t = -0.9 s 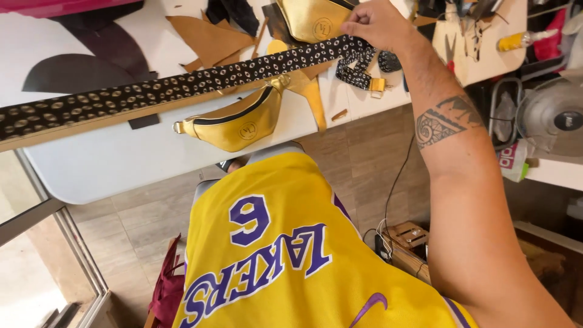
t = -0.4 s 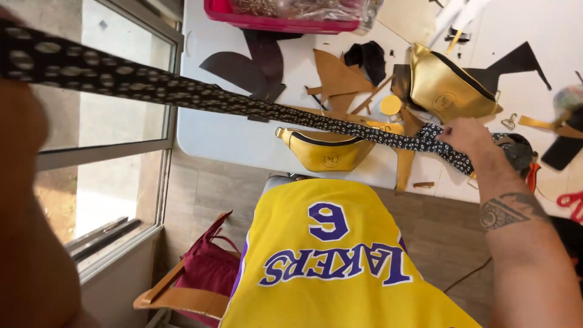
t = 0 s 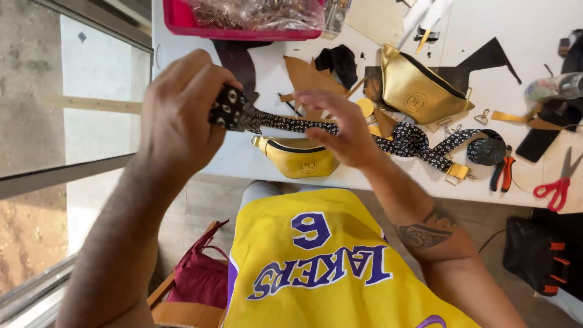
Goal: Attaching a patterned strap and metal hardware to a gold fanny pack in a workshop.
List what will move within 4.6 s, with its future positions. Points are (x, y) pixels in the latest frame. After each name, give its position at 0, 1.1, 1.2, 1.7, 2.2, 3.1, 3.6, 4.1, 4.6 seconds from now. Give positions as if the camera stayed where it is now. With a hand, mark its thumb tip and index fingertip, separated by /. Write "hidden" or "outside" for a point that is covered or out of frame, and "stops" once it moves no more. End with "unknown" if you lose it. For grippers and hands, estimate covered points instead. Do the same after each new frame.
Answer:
black eye-patterned strap: (273, 121) (281, 124) (280, 125) (274, 128) (280, 137) (279, 135) (274, 133) (254, 131) (259, 136)
left hand: (214, 85)/(225, 93) (192, 44)/(204, 45) (180, 53)/(196, 46) (194, 67)/(211, 65) (249, 83)/(263, 86) (280, 109)/(281, 108) (269, 97)/(291, 98) (231, 82)/(240, 91) (216, 119)/(224, 96)
right hand: (309, 133)/(301, 104) (359, 193)/(369, 193) (360, 199)/(370, 197) (330, 182)/(334, 181) (296, 172)/(294, 162) (285, 126)/(283, 118) (274, 138)/(283, 105) (258, 156)/(260, 162) (274, 156)/(284, 162)

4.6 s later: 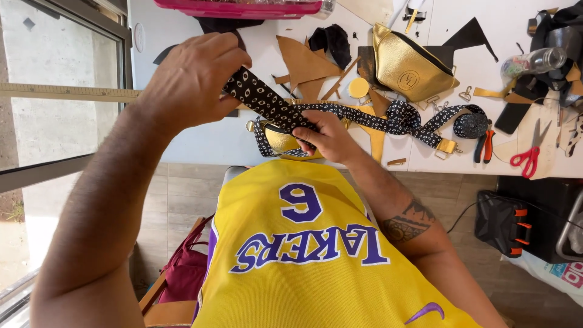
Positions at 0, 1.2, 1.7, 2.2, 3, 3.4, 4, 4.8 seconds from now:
black eye-patterned strap: (278, 111) (282, 113) (286, 113) (289, 115) (295, 113) (294, 113) (285, 124) (283, 116)
metal swivel clasp: hidden (211, 112) (216, 112) (224, 119) (221, 114) (217, 106) hidden hidden
left hand: (232, 93)/(243, 66) (230, 122)/(227, 106) (228, 117)/(226, 108) (241, 123)/(238, 113) (244, 115)/(239, 106) (235, 108)/(231, 98) (209, 107)/(209, 100) (189, 97)/(187, 94)
right hand: (293, 132)/(300, 139) (328, 113)/(331, 111) (332, 116)/(337, 117) (335, 119)/(337, 120) (336, 117)/(336, 110) (336, 124)/(339, 124) (336, 139)/(338, 140) (351, 137)/(359, 137)

